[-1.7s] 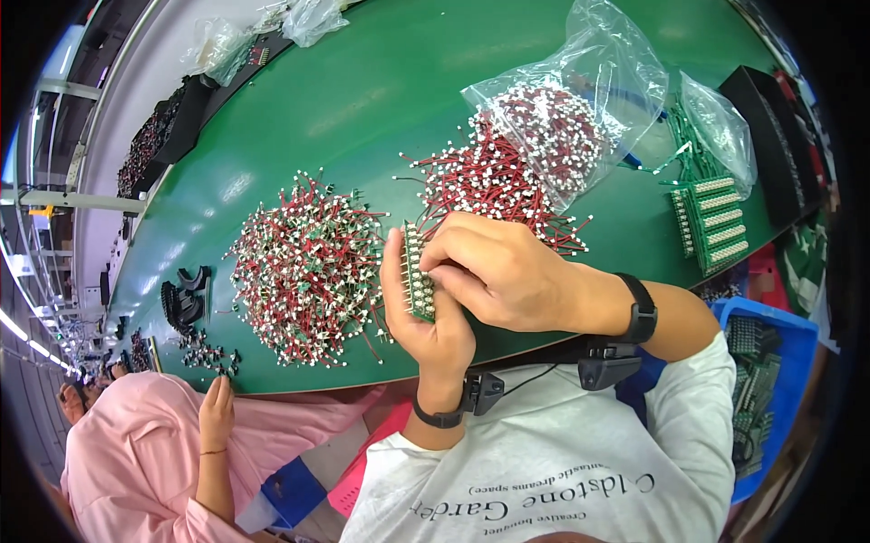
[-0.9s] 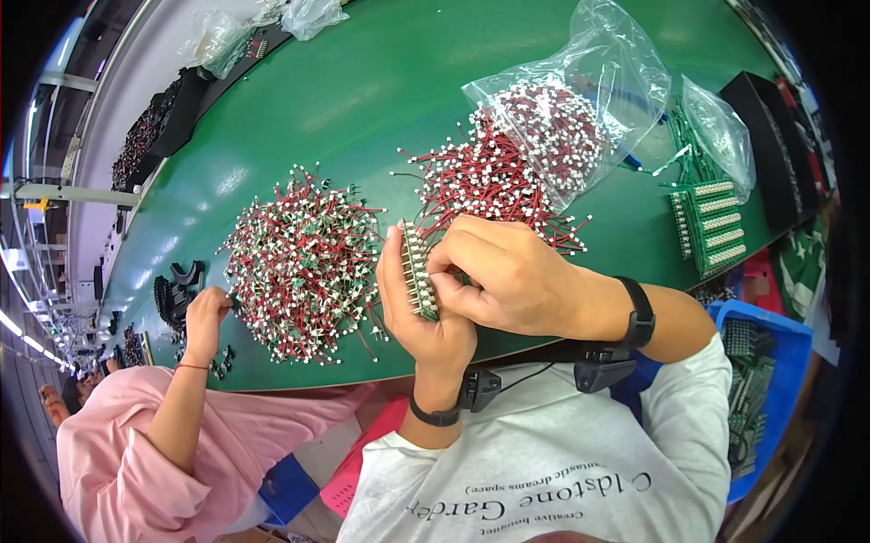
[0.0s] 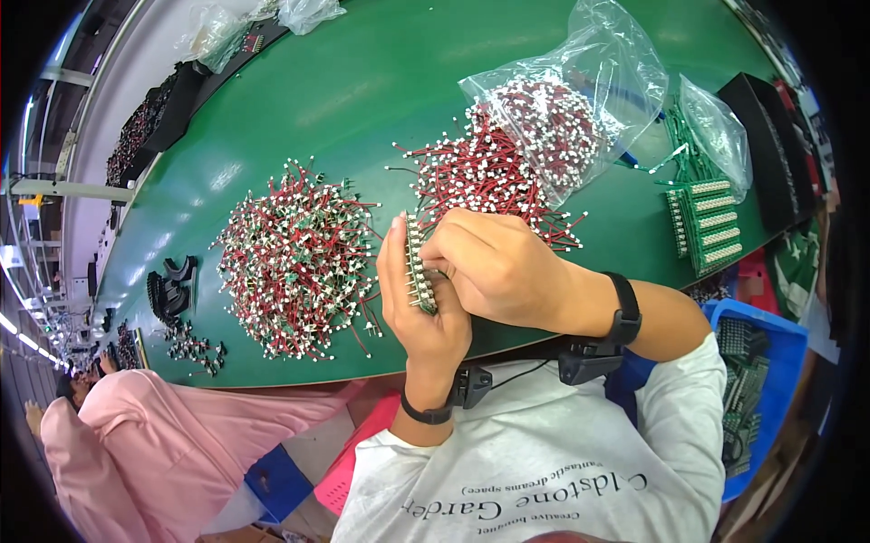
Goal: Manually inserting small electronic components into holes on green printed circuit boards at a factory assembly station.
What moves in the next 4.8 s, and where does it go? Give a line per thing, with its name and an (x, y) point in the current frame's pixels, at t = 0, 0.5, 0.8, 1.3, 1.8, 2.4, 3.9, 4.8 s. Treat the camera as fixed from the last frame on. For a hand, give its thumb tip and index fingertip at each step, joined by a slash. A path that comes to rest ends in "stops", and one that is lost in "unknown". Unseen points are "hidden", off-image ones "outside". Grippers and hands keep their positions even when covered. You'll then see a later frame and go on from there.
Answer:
green circuit board with white connectors: (420, 266) (349, 285) (358, 285) (362, 284) (388, 272) (401, 269) (409, 266) (340, 296)
left hand: (431, 268)/(395, 222) (362, 289)/(306, 248) (368, 288)/(315, 249) (374, 290)/(321, 249) (405, 280)/(356, 238) (426, 263)/(372, 231) (433, 265)/(381, 225) (353, 300)/(300, 262)
right hand: (443, 260)/(441, 256) (472, 292)/(467, 293) (464, 286)/(461, 284) (430, 250)/(427, 243) (434, 289)/(427, 283) (432, 280)/(424, 273) (432, 280)/(436, 277) (460, 289)/(457, 288)

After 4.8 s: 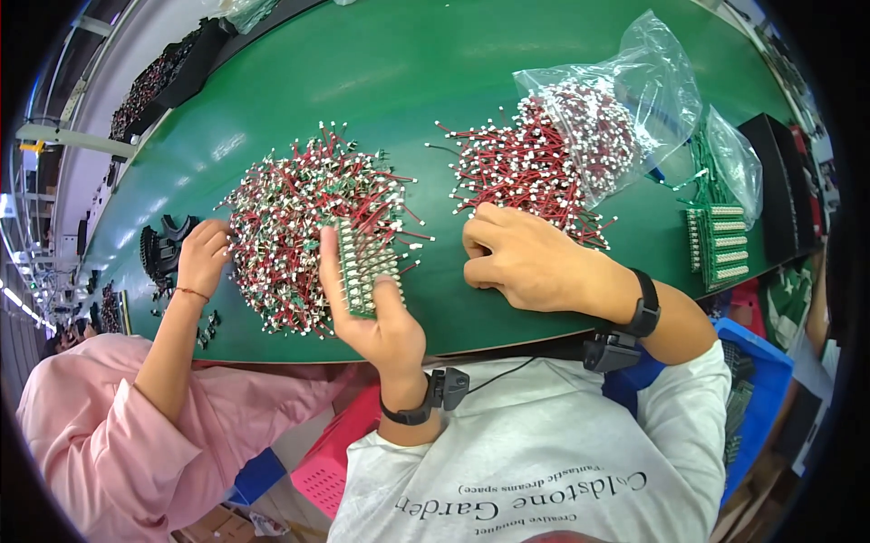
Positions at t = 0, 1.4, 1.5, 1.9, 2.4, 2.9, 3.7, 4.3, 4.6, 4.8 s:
green circuit board with white connectors: (367, 269) (447, 241) (448, 241) (446, 240) (444, 241) (451, 240) (375, 260) (390, 252) (421, 240) (429, 240)
red wire with white plugs: hidden hidden hidden hidden hidden hidden hidden (472, 204) (463, 273) hidden
left hand: (380, 275)/(327, 228) (478, 242)/(419, 195) (480, 243)/(425, 195) (472, 245)/(424, 200) (472, 247)/(425, 202) (478, 248)/(429, 195) (385, 266)/(331, 217) (400, 258)/(348, 206) (438, 248)/(389, 198) (457, 244)/(403, 197)
right hand: (487, 276)/(486, 274) (478, 266)/(480, 256) (477, 268)/(480, 258) (476, 262)/(474, 256) (472, 264)/(470, 258) (478, 269)/(477, 262) (501, 263)/(492, 259) (482, 204)/(472, 195) (477, 274)/(472, 265) (473, 274)/(468, 266)

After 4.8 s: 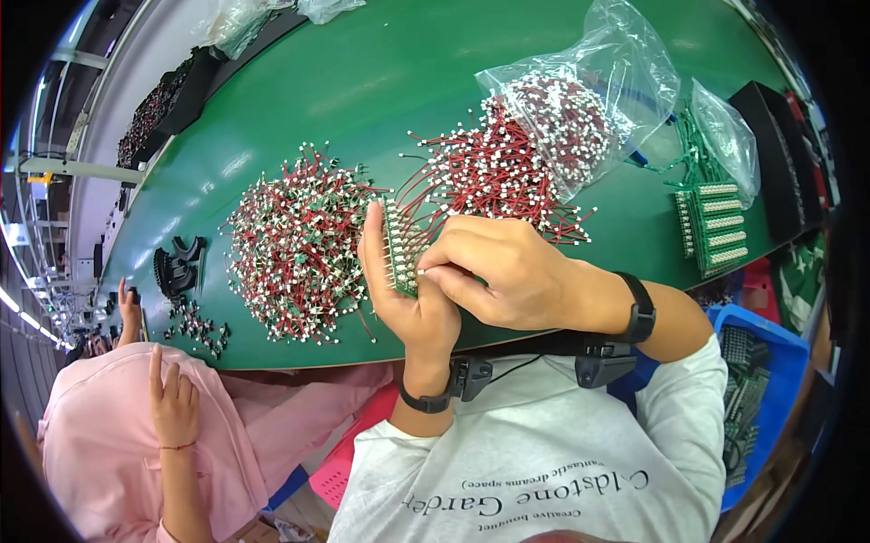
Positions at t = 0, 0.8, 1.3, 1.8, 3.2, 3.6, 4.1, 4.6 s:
green circuit board with white connectors: (402, 247) (414, 247) (420, 249) (427, 254) (385, 284) (409, 273) (419, 272) (416, 272)
left hand: (428, 249)/(376, 209) (449, 246)/(390, 204) (434, 263)/(395, 207) (435, 253)/(403, 208) (371, 294)/(372, 237) (408, 287)/(391, 228) (424, 286)/(398, 223) (424, 285)/(392, 222)
right hand: (440, 277)/(433, 270) (446, 280)/(441, 269) (448, 275)/(448, 268) (440, 300)/(429, 248) (463, 228)/(455, 223) (443, 238)/(434, 223) (450, 227)/(441, 216) (450, 226)/(444, 217)

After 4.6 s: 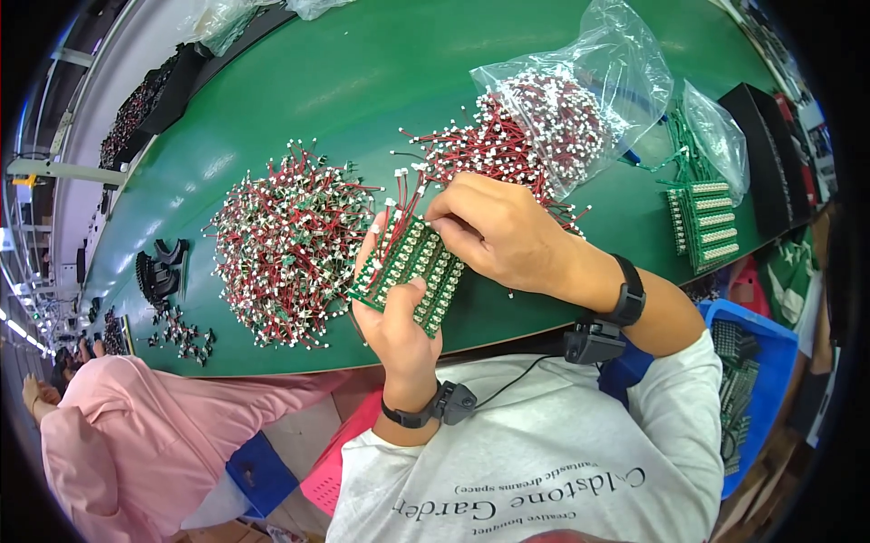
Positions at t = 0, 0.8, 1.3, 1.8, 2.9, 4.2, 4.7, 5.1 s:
green circuit board with white connectors: (409, 273) (426, 266) (404, 261) (419, 258) (326, 298) (344, 285) (386, 267) (408, 266)
red wire with white plugs: hidden hidden hidden hidden hidden (412, 222) (433, 223) (431, 212)
left hand: (418, 286)/(384, 221) (441, 277)/(399, 217) (416, 276)/(378, 208) (427, 276)/(390, 209) (337, 309)/(286, 252) (349, 297)/(314, 242) (392, 277)/(357, 221) (417, 275)/(378, 210)
right hand: (444, 225)/(438, 215) (455, 235)/(464, 230) (445, 228)/(443, 214) (444, 225)/(449, 219) (424, 233)/(416, 218) (435, 222)/(424, 214) (443, 234)/(426, 226) (443, 232)/(443, 223)

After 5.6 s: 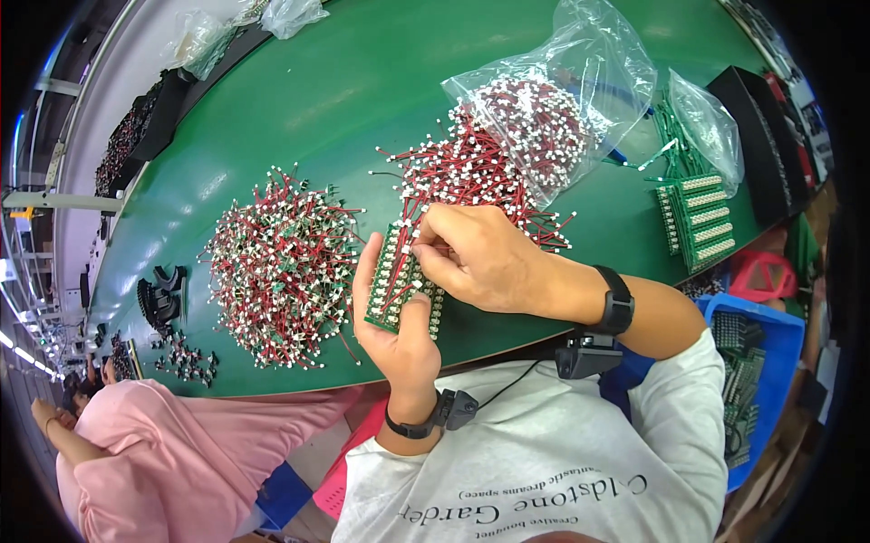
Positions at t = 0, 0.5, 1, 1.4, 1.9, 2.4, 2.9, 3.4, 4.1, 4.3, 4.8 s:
green circuit board with white connectors: (405, 282) (408, 279) (388, 293) (351, 307) (375, 284) (401, 279) (407, 272) (400, 273) (353, 293) (364, 286) (384, 284)
red wire with white plugs: hidden hidden hidden hidden (424, 222) (432, 220) (436, 219) (433, 243) hidden hidden hidden
left hand: (417, 294)/(372, 236) (420, 295)/(382, 237) (398, 306)/(348, 247) (359, 317)/(315, 263) (380, 294)/(343, 245) (413, 286)/(360, 229) (422, 283)/(364, 230) (417, 287)/(344, 231) (359, 304)/(302, 254) (370, 297)/(312, 246) (393, 292)/(322, 241)
right hand: (423, 253)/(429, 243) (428, 257)/(433, 244) (424, 251)/(414, 233) (452, 239)/(451, 239) (439, 218)/(434, 211) (433, 240)/(428, 230) (434, 245)/(432, 230) (429, 250)/(429, 233) (424, 244)/(418, 236) (427, 248)/(419, 241) (421, 247)/(427, 235)

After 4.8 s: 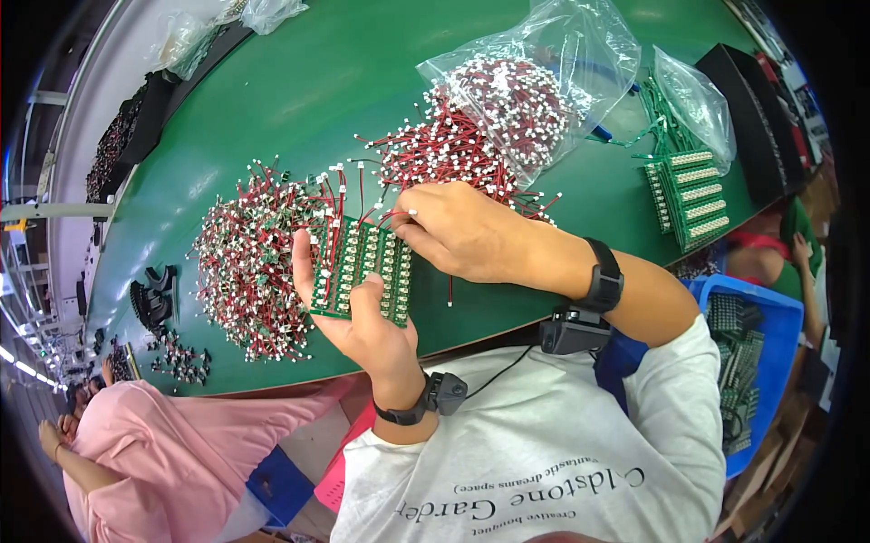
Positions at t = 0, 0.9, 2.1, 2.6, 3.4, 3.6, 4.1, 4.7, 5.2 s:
green circuit board with white connectors: (363, 271) (376, 267) (333, 275) (367, 278) (380, 270) (381, 268) (379, 294) (346, 285) (335, 268)
left hand: (372, 280)/(300, 231) (391, 275)/(319, 228) (334, 296)/(284, 244) (377, 289)/(318, 233) (394, 281)/(338, 225) (396, 280)/(342, 224) (398, 298)/(315, 253) (351, 296)/(290, 243) (328, 291)/(308, 285)
right hand: (400, 233)/(405, 221) (409, 243)/(406, 229) (392, 246)/(385, 235) (399, 252)/(401, 238) (407, 245)/(416, 231) (409, 245)/(420, 233) (418, 256)/(412, 247) (438, 245)/(423, 232) (430, 267)/(427, 263)

